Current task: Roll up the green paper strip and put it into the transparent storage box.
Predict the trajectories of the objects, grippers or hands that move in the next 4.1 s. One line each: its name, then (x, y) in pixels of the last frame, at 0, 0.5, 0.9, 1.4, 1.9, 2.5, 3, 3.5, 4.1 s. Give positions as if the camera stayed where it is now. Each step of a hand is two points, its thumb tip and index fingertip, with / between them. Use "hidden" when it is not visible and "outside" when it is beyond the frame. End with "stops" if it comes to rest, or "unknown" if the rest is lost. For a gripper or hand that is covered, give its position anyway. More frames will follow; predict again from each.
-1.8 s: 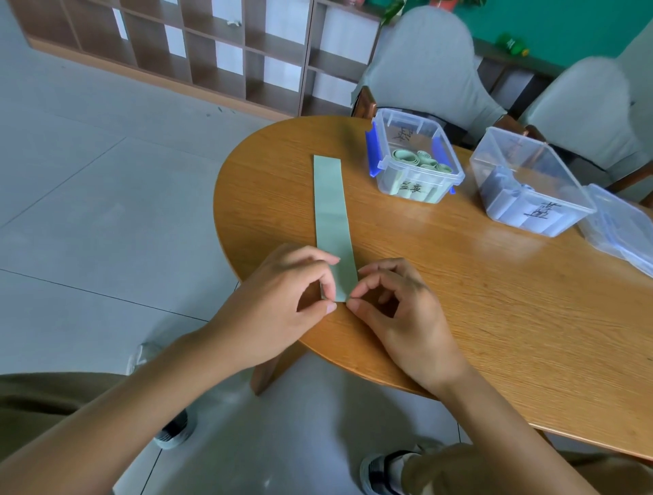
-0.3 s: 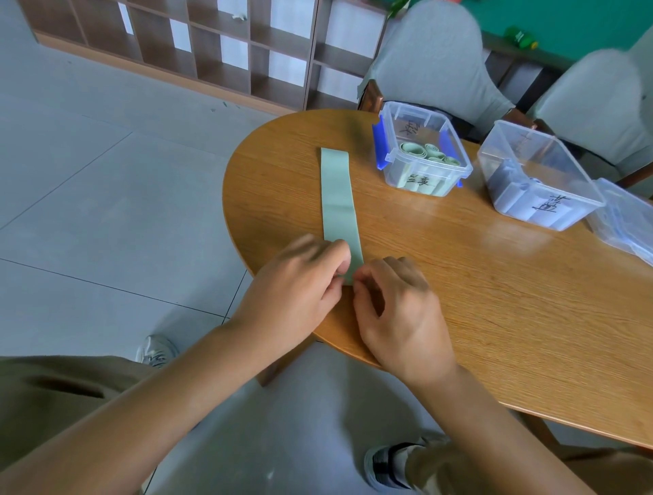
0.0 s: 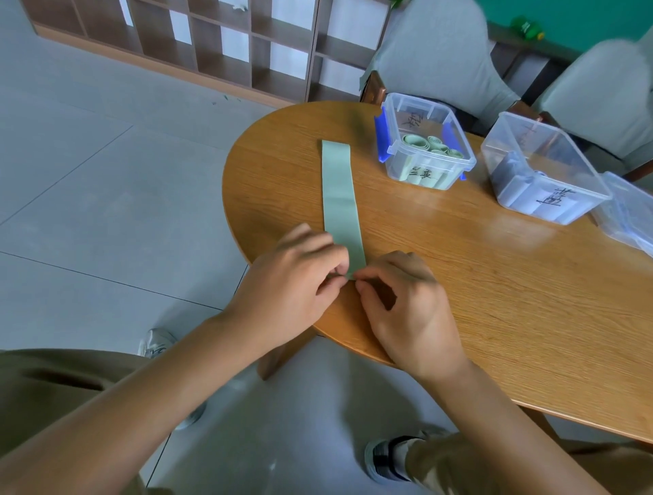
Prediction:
green paper strip: (341, 208) (341, 205) (340, 200) (340, 179) (334, 185) (339, 180) (348, 187) stops
left hand: (343, 273)/(333, 274) (343, 266)/(332, 272) (338, 251)/(330, 230) (337, 212)/(331, 189) (303, 187)/(315, 182) (343, 223)/(336, 198) (344, 229)/(340, 210) (326, 227)/(327, 199) (338, 240)/(341, 204)
right hand: (366, 284)/(361, 281) (357, 267)/(360, 272) (357, 250)/(360, 229) (348, 212)/(359, 192) (356, 182)/(362, 173) (370, 173)/(370, 169) (377, 239)/(378, 214) (380, 239)/(379, 217) (373, 244)/(379, 211)

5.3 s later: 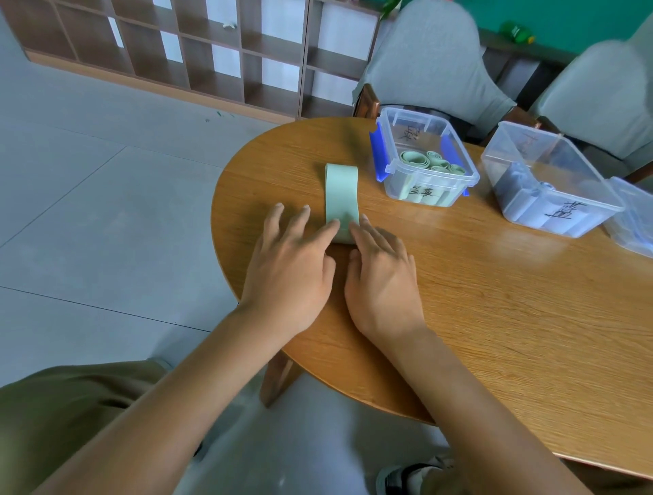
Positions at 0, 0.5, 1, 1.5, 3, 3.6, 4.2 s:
green paper strip: (342, 204) (340, 189) (336, 186) (340, 190) (349, 236) (350, 229) (349, 229)
left hand: (320, 250)/(331, 219) (325, 222)/(333, 188) (320, 219)/(318, 186) (329, 212)/(329, 197) (330, 260)/(335, 254) (327, 259)/(339, 234) (320, 233)/(334, 208)
right hand: (362, 255)/(354, 223) (345, 212)/(346, 200) (342, 187)/(348, 171) (348, 182)/(347, 180) (378, 278)/(360, 240) (360, 282)/(356, 247) (355, 270)/(361, 228)

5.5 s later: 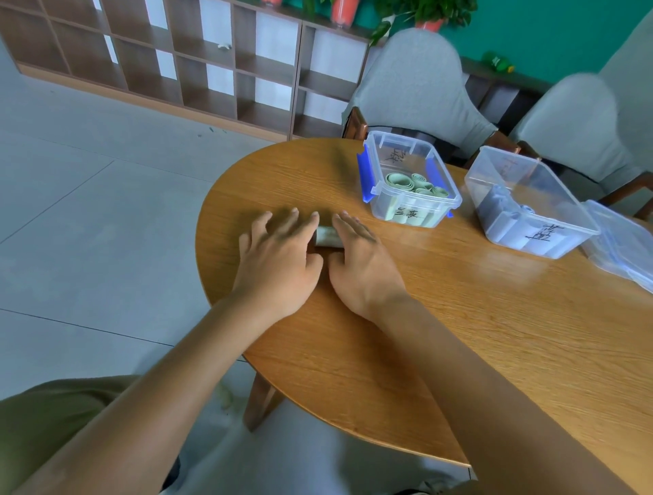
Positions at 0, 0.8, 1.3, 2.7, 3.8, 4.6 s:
green paper strip: (328, 237) (331, 222) (345, 225) (426, 144) (385, 163) (386, 171)
left hand: (313, 249)/(316, 209) (324, 230)/(317, 215) (334, 227)/(334, 218) (331, 233)/(318, 216) stops
right hand: (340, 254)/(337, 213) (336, 236)/(341, 214) (354, 229)/(351, 229) (438, 149)/(433, 151) (381, 165)/(380, 164) (404, 162)/(391, 171)

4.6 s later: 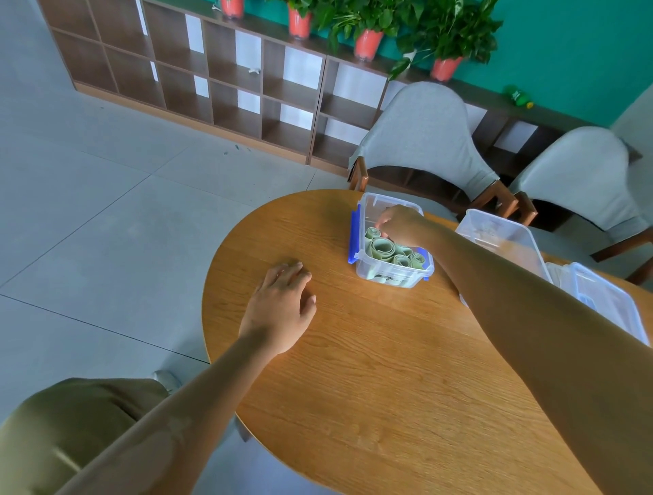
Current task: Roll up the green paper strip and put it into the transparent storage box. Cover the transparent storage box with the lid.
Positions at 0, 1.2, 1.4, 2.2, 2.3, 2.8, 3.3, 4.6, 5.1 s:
clear lid with blue rim: (606, 302) (606, 302) (606, 302) (608, 314) (611, 310) (623, 272) (496, 210) (500, 251) (503, 249)
left hand: (312, 295)/(306, 275) (382, 322)/(387, 320) (398, 335)/(404, 334) (405, 346)/(413, 334) (404, 346)/(412, 335) (405, 345)/(413, 333) (403, 346)/(412, 340) (480, 254)/(471, 245) (488, 256)/(456, 234)
right hand: (390, 226)/(379, 231) (594, 301)/(589, 294) (588, 338)/(637, 326) (595, 347)/(613, 328) (616, 351)/(624, 332) outside (525, 253)/(522, 201) (562, 285)/(581, 283) (556, 289)/(544, 294)

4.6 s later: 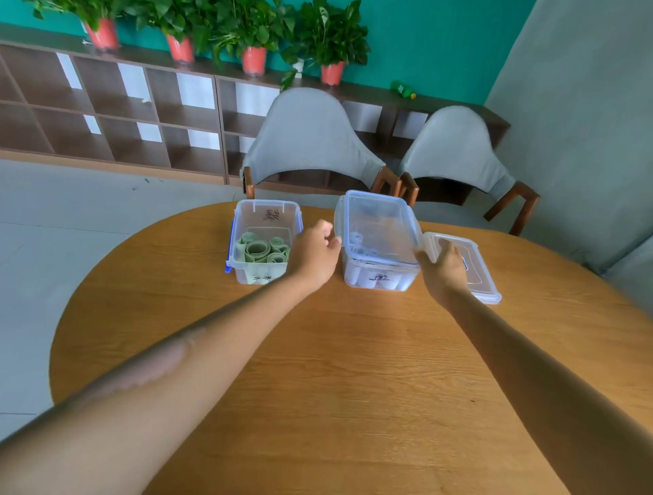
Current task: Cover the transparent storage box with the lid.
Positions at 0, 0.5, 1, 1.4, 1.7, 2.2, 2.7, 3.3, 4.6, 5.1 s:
left hand: (337, 236)/(332, 229) (352, 236)/(327, 222) (354, 249)/(337, 224) (352, 248)/(339, 223) (354, 248)/(342, 228) (345, 242)/(351, 221) (338, 239)/(350, 218) (342, 230)/(341, 213) (342, 232)/(335, 217) (347, 232)/(342, 209)
right hand: (418, 247)/(438, 241) (418, 252)/(415, 259) (421, 255)/(417, 257) (422, 255)/(420, 254) (419, 256)/(416, 258) (415, 257)/(408, 230) (397, 231)/(404, 219) (402, 231)/(397, 219) (399, 244)/(409, 228) (399, 248)/(415, 223)

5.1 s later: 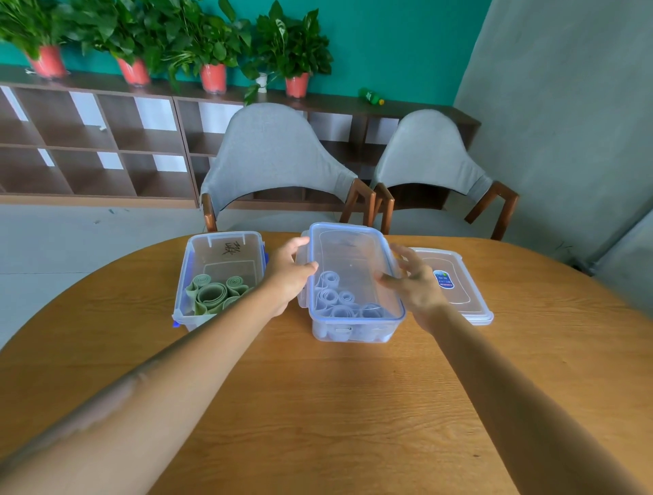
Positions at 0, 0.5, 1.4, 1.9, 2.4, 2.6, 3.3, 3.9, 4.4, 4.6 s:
clear lid with blue rim: (353, 270) (354, 270) (353, 271) (353, 272) (354, 271) (353, 271) (353, 269) (371, 260) (378, 259) (365, 255)
left hand: (314, 263)/(307, 236) (310, 258)/(303, 242) (322, 251)/(316, 259) (307, 247)/(307, 256) (314, 243)/(318, 253) (313, 240)/(313, 250) (321, 234)/(301, 242) (342, 221)/(348, 226) (342, 233)/(337, 246) (337, 259)/(334, 253)
right hand: (375, 275)/(390, 244) (374, 274)/(386, 255) (372, 276)/(380, 255) (371, 276)/(377, 255) (375, 269)/(384, 252) (375, 271)/(387, 251) (392, 256)/(397, 274) (400, 257)/(399, 281) (414, 269)/(411, 269) (410, 264)/(415, 253)

